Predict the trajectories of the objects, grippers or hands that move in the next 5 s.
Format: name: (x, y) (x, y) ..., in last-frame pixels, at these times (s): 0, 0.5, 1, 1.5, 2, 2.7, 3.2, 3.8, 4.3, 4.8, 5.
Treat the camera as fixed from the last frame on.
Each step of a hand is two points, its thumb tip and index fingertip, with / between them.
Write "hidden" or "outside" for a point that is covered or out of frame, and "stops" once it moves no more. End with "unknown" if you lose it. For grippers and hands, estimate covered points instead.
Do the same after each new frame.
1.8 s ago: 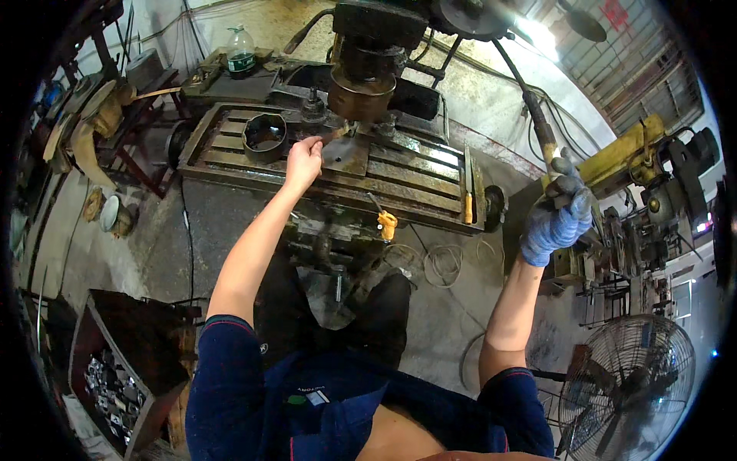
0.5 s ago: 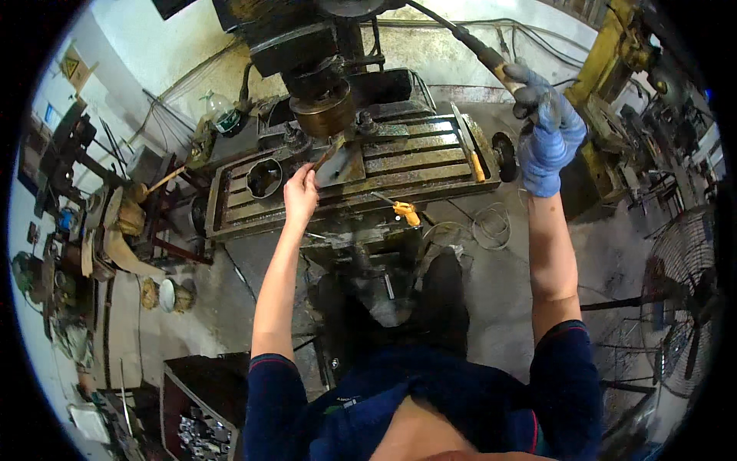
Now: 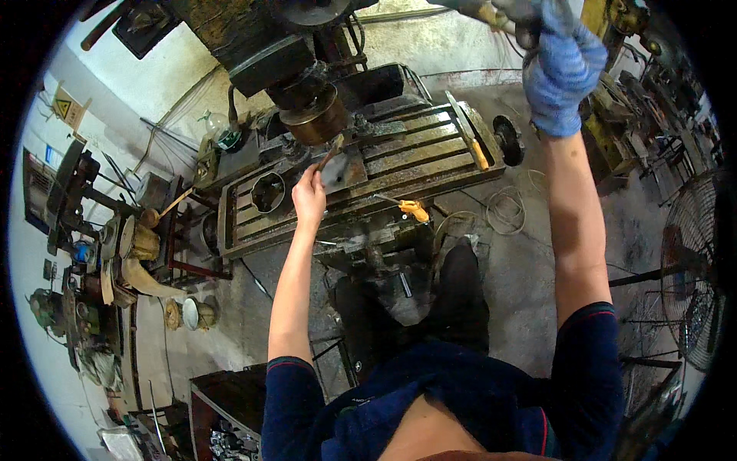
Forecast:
wooden-handled brush: (328, 157) (315, 162) (262, 184) (263, 196) stops
yellow air blow gun: (412, 209) (412, 209) (419, 206) (429, 191) (357, 165) (383, 249) (365, 266) (371, 280) (379, 298) (406, 193) (412, 206)
long drill press feed lever: (463, 3) outside outside outside stops
small square metal block: hidden hidden hidden hidden hidden hidden hidden hidden (305, 290) (321, 191) (327, 163)
left hand: (319, 174)/(318, 167) (305, 182)/(303, 173) (258, 209)/(251, 200) (256, 239)/(248, 233) (290, 257)/(284, 244) (321, 234)/(320, 220) (218, 415)/(208, 403) (217, 417)/(214, 418) (298, 283)/(299, 283) (333, 164)/(325, 169) (332, 163)/(322, 173)
right hand: outside/(519, 5) outside (428, 219)/(430, 213) (417, 212)/(422, 195) (370, 181)/(387, 173) (400, 263)/(414, 254) (385, 279)/(385, 267) (391, 292)/(394, 280) (398, 305)/(410, 285) (405, 206)/(406, 199) (407, 211)/(413, 208)

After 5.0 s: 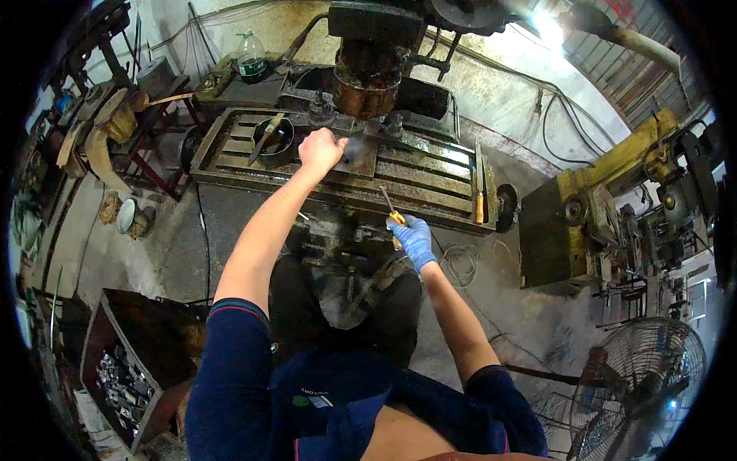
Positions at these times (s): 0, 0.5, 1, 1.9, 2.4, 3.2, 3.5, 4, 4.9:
long drill press feed lever: (603, 29) (603, 29) (603, 29) (596, 21) (567, 97) (555, 106) (551, 106) (548, 115) (536, 120)
small square metal block: (341, 141) (336, 143) (341, 146) (354, 128) (354, 127) (353, 128) (352, 128) (357, 129) hidden
left hand: (346, 143)/(331, 147) (340, 142)/(333, 150) (337, 153)/(338, 145) (357, 136)/(352, 125) (355, 136)/(343, 131) (355, 135)/(342, 131) (352, 135)/(341, 133) (311, 167)/(321, 155) (120, 346)/(111, 341)
right hand: (388, 222)/(393, 222) (410, 241)/(415, 237) (439, 266)/(437, 267) unknown

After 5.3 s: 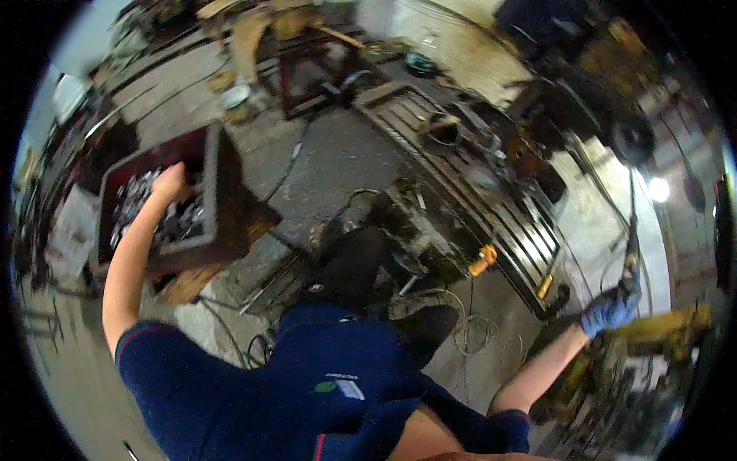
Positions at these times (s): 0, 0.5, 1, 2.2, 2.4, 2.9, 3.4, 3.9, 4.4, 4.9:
yellow air blow gun: (484, 259) (484, 259) (484, 259) (510, 259) (501, 237) (502, 220) (526, 257) (486, 258) stops
long drill press feed lever: (632, 248) (646, 233) (658, 226) (694, 201) (694, 201) (694, 201) (694, 201) (694, 201) (694, 201) (687, 211)
small square metal block: hidden (195, 111) (441, 231) (400, 221) (405, 221) (414, 215) (481, 181) (490, 173) (500, 168) (498, 166)
left hand: (185, 191)/(181, 177) (180, 111)/(185, 104) (435, 232)/(444, 222) (399, 222)/(397, 212) (405, 220)/(398, 216) (415, 213)/(409, 211) (476, 186)/(475, 182) (480, 177)/(484, 174) (493, 174)/(492, 164) (491, 172)/(493, 161)
right hand: (631, 289)/(630, 276) (650, 291)/(640, 273) (680, 279)/(671, 263) (490, 259)/(499, 254) (491, 248)/(503, 251) (494, 234)/(503, 245) (509, 264)/(510, 261) (484, 261)/(486, 265) (562, 297)/(564, 295) (715, 253)/(719, 239)

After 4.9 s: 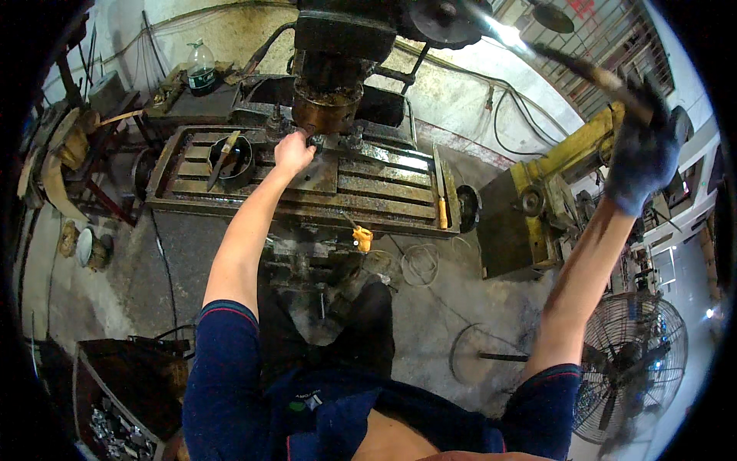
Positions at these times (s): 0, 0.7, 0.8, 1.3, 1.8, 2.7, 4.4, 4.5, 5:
wooden-handled brush: (222, 159) (222, 159) (222, 159) (221, 157) (289, 145) (298, 155) (309, 155) (309, 155) (293, 144)
long drill press feed lever: (582, 68) (529, 121) (524, 120) (523, 117) (524, 120) (507, 128) (535, 104) (537, 105) (551, 83)
left hand: (313, 150)/(308, 138) (313, 150)/(307, 139) (305, 151)/(299, 138) (215, 181)/(212, 157) (275, 155)/(277, 151) (284, 166)/(286, 162) (286, 169)/(288, 160) (287, 168)/(289, 159) (274, 162)/(273, 151)
right hand: (650, 107)/(645, 83) (592, 189)/(562, 169) (584, 192)/(554, 174) (588, 188)/(560, 173) (590, 189)/(557, 178) (562, 202)/(530, 199) (605, 184)/(612, 157) (611, 177)/(615, 152) (625, 93)/(631, 82)

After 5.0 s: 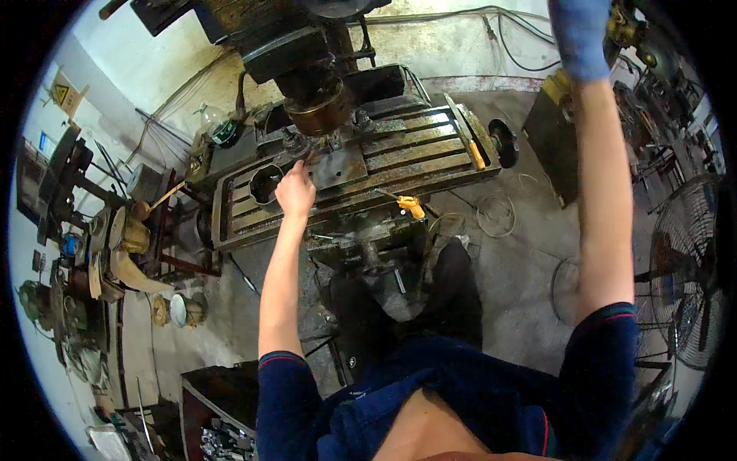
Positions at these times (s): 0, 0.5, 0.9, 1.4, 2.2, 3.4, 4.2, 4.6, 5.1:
wooden-handled brush: (312, 152) (259, 179) (257, 189) stops
yellow air blow gun: (409, 205) (413, 204) (413, 203) (392, 276) (368, 157) (388, 278) (396, 281) (392, 283) (380, 289)
left hand: (304, 173)/(300, 165) (259, 205)/(251, 195) (250, 234)/(245, 230) (333, 265)/(334, 256) (328, 260)/(330, 252) (197, 398)/(190, 388) (233, 398)/(226, 394) (232, 394)/(224, 390) (172, 377)/(164, 369)
right hand: outside (420, 219)/(426, 215) (409, 220)/(415, 212) (402, 287)/(422, 269) (375, 170)/(393, 161) (403, 293)/(410, 282) (410, 295)/(417, 282) (406, 298)/(405, 285) (395, 304)/(394, 288)

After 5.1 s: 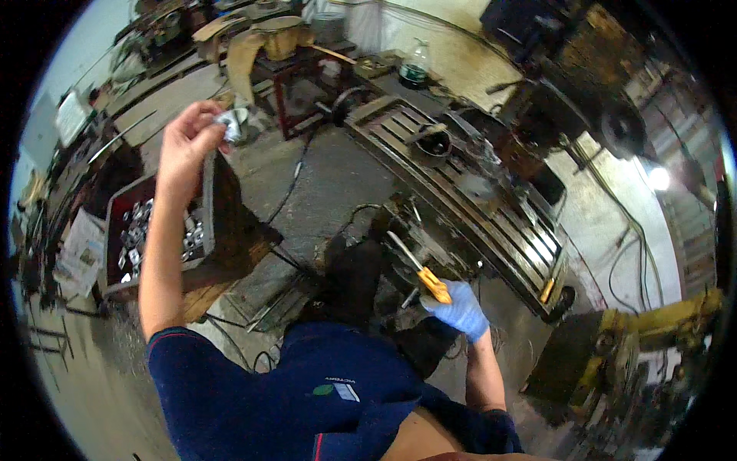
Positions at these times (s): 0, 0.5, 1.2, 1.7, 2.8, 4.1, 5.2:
yellow air blow gun: (432, 284) (456, 299) (482, 263) stops
long drill press feed lever: (694, 182) (694, 182) (694, 182) (694, 182) (640, 217) (631, 227) (631, 232)
small square metal block: (229, 126) (426, 235) (479, 179) (490, 174) (490, 173) (504, 173) hidden
left hand: (227, 134)/(228, 121) (422, 230)/(419, 229) (470, 182)/(474, 176) (486, 180)/(481, 169) (487, 179)/(480, 170) (444, 170)/(452, 160) (198, 203)/(193, 188)
right hand: (424, 304)/(430, 294) (451, 307)/(463, 315) (479, 270)/(484, 274) (533, 290)/(536, 290) (661, 293)/(651, 272) (641, 298)/(628, 281) (638, 275)/(642, 269)

